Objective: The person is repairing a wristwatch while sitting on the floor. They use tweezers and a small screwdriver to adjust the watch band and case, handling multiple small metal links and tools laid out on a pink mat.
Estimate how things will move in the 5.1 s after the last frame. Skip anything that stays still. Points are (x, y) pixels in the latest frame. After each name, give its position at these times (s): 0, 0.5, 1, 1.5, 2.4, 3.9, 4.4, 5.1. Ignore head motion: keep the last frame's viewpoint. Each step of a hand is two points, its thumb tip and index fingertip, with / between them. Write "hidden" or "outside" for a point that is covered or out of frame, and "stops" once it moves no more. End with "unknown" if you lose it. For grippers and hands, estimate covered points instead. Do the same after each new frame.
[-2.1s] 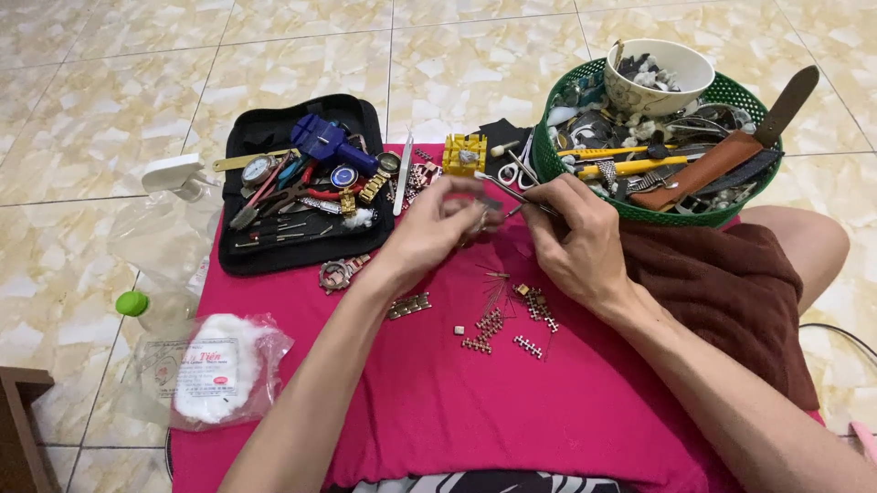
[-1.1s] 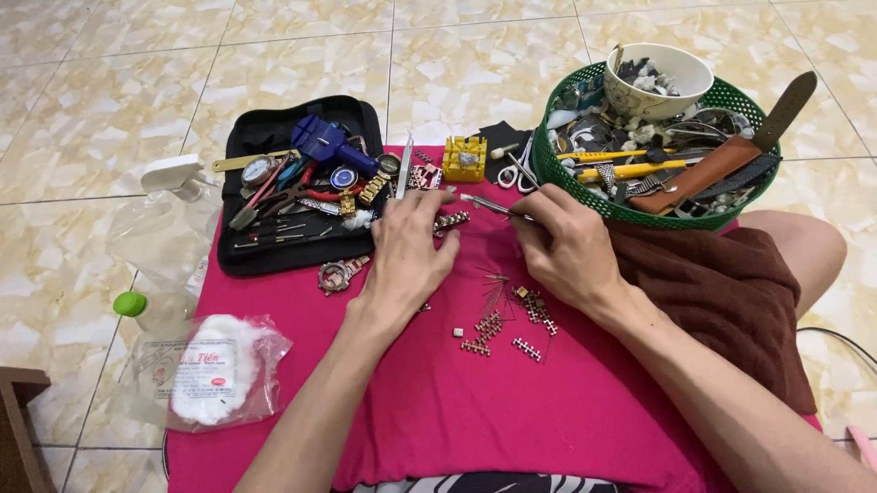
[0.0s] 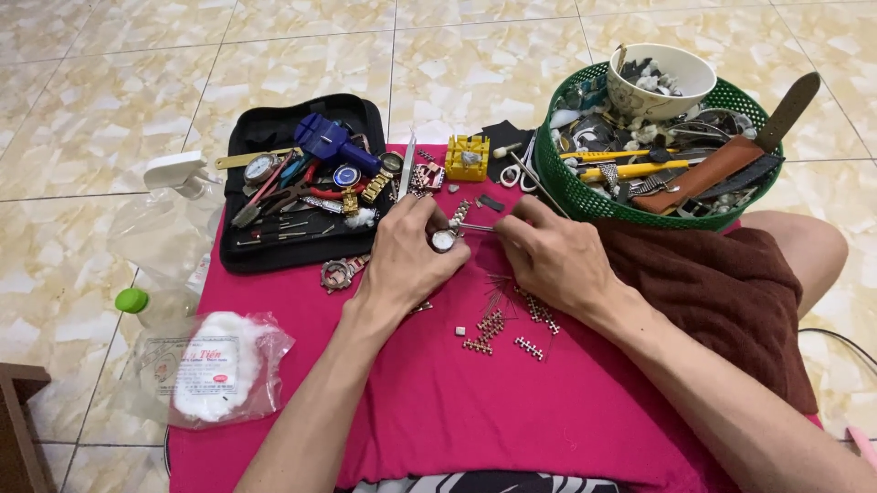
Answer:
silver wristwatch with white dial: (447, 234) (446, 235) (443, 235) (465, 207) (447, 230) (443, 231) stops
metal tweezers with cotton tip: (482, 229) (485, 224) (495, 212) (494, 223) (501, 224) (474, 244) (481, 231) (482, 232)
left hand: (465, 242)/(443, 231) (461, 245)/(438, 234) (459, 242)/(437, 236) (480, 189)/(463, 176) (448, 245)/(430, 232) (453, 267)/(429, 229) (446, 267)/(432, 221) (441, 263)/(442, 231)
right hand: (504, 232)/(506, 236) (503, 229)/(506, 235) (512, 220)/(511, 219) (507, 229)/(502, 226) (520, 228)/(517, 226) (491, 249)/(486, 249) (498, 236)/(494, 233) (497, 240)/(497, 231)

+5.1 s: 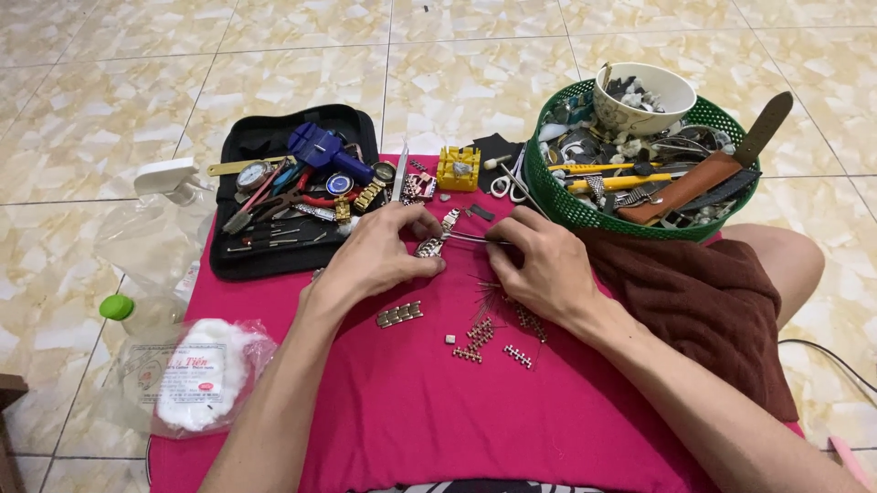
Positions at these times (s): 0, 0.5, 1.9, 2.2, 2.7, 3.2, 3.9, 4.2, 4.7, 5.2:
metal tweezers with cotton tip: (476, 238) (476, 240) (462, 244) (470, 238) (487, 222) (473, 233) (483, 220) (481, 222) (468, 240) (490, 223)
left hand: (435, 269)/(436, 236) (436, 270)/(436, 239) (447, 263)/(417, 247) (443, 269)/(416, 251) (436, 267)/(408, 257) (435, 263)/(409, 256) stops
right hand: (490, 247)/(490, 238) (492, 250)/(489, 241) (482, 250)/(476, 246) (488, 241)/(482, 240) (502, 230)/(499, 225) (490, 241)/(489, 238) (498, 229)/(499, 226) (496, 232)/(497, 228) (485, 249)/(485, 244) (507, 231)/(510, 228)

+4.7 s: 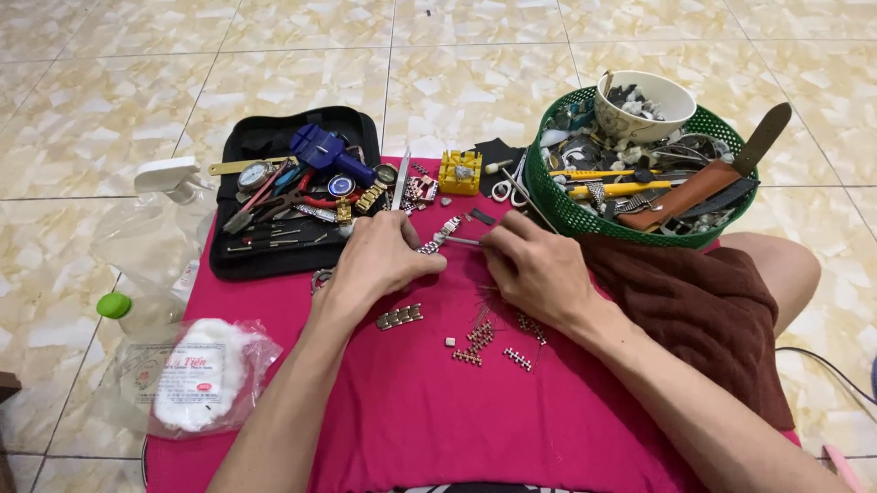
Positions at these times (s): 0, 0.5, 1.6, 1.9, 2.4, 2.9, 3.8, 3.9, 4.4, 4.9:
silver wristwatch with white dial: (437, 238) (437, 239) (442, 216) (440, 233) stops
metal tweezers with cotton tip: (469, 242) (492, 227) (478, 215) (466, 241) (470, 249) (470, 238) (465, 244) (465, 245) (465, 242) (474, 228)
left hand: (441, 266)/(412, 253) (448, 268)/(414, 254) (461, 240)/(439, 211) (439, 258)/(420, 235) (440, 256)/(422, 234) (447, 262)/(423, 224) (428, 264)/(418, 227) (429, 261)/(415, 222) (430, 262)/(419, 223) (431, 254)/(417, 219)
right hand: (485, 252)/(486, 247) (508, 234)/(511, 232) (496, 224)/(488, 214) (483, 248)/(477, 239) (490, 253)/(487, 248) (487, 245)/(478, 239) (484, 251)/(478, 246) (484, 253)/(478, 248) (483, 251)/(477, 244) (492, 239)/(488, 232)

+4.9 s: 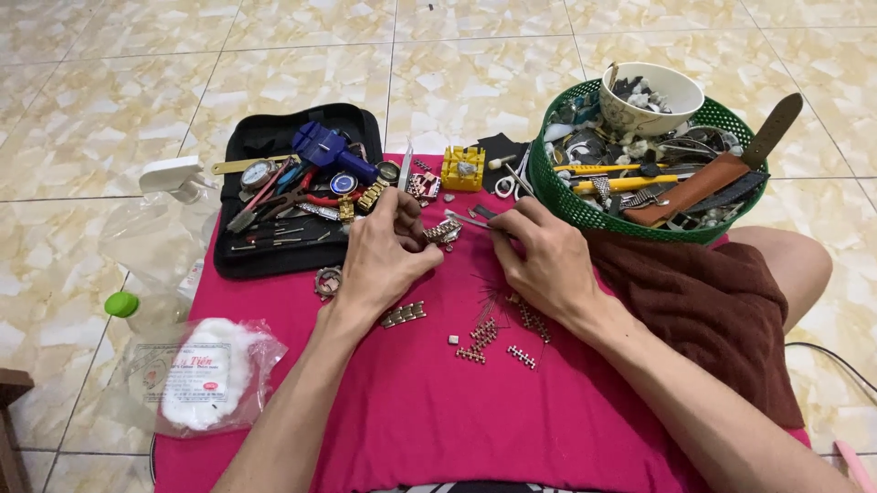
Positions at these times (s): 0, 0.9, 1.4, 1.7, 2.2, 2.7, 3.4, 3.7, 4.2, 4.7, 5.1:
metal tweezers with cotton tip: (477, 223) (470, 240) (474, 237) (474, 239) (476, 228) (477, 223) (478, 237) (476, 238) (473, 220) (467, 252) (484, 241)
left hand: (433, 250)/(419, 215) (438, 251)/(431, 222) (439, 250)/(439, 229) (439, 251)/(434, 228) (437, 249)/(430, 223) (437, 249)/(431, 223) (438, 249)/(432, 226) (434, 243)/(429, 218) stops
right hand: (495, 234)/(491, 227) (486, 250)/(484, 246) (493, 247)/(489, 240) (492, 251)/(487, 244) (491, 242)/(494, 238) (490, 237)/(494, 234) (493, 250)/(495, 244) (489, 249)/(490, 245) (491, 230)/(486, 223) (481, 260)/(483, 256) (499, 246)/(500, 247)

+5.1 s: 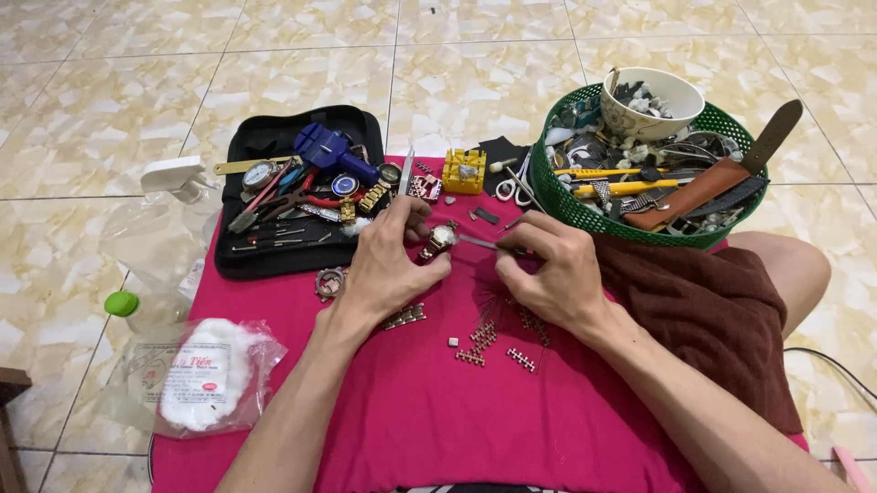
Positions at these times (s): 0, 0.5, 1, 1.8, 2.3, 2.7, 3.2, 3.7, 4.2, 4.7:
metal tweezers with cotton tip: (484, 244) (469, 236) (468, 231) (483, 226) (473, 232) (484, 226) (481, 233) (482, 232) (484, 226) (478, 234)
left hand: (449, 258)/(428, 217) (454, 247)/(425, 207) (455, 240)/(424, 202) (453, 239)/(423, 198) (453, 240)/(426, 193) (448, 246)/(438, 193) (446, 238)/(438, 193) (444, 236)/(432, 186) (447, 242)/(432, 181) (439, 225)/(425, 187)
right hand: (499, 249)/(500, 250) (482, 248)/(484, 242) (487, 241)/(480, 237) (493, 235)/(487, 229) (487, 242)/(483, 236) (499, 238)/(495, 230) (497, 247)/(496, 240) (498, 245)/(496, 241) (499, 239)/(497, 233) (493, 247)/(490, 241)

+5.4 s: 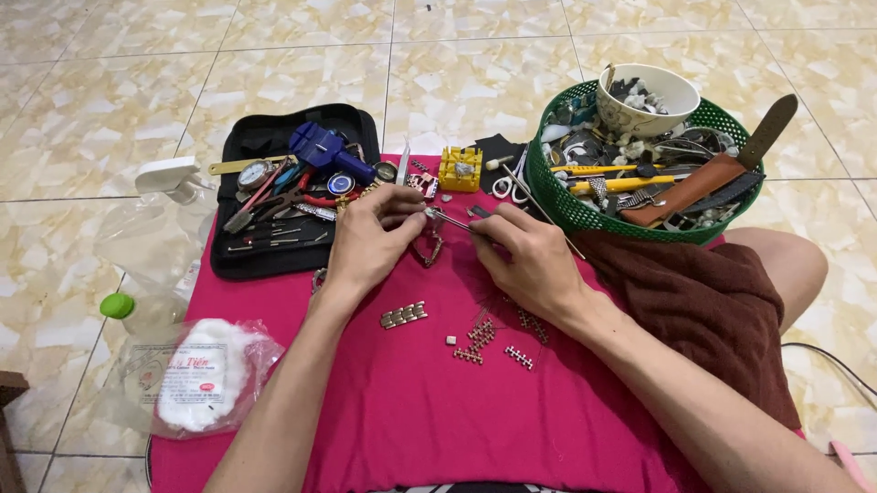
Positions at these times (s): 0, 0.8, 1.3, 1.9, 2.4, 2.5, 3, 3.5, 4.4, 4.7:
silver wristwatch with white dial: (428, 236) (427, 223) (429, 224) (431, 219) (440, 234) (440, 234) (438, 228) (436, 225) (445, 222) (446, 222)
metal tweezers with cotton tip: (459, 223) (456, 222) (458, 226) (462, 226) (477, 229) (478, 230) (480, 235) (469, 228) (478, 231) (482, 226)
left hand: (420, 221)/(422, 199) (433, 232)/(415, 191) (437, 235)/(411, 187) (433, 226)/(412, 188) (424, 216)/(425, 199) (419, 221)/(431, 203) (438, 241)/(429, 211) (440, 244)/(428, 205) (443, 234)/(432, 203) (444, 233)/(437, 217)
right hand: (477, 236)/(472, 231) (470, 233)/(466, 232) (474, 242)/(473, 245) (478, 238)/(475, 240) (494, 239)/(492, 235) (495, 240)/(493, 237) (502, 247)/(500, 246) (489, 244)/(487, 241) (491, 245)/(495, 245) (496, 241)/(502, 243)

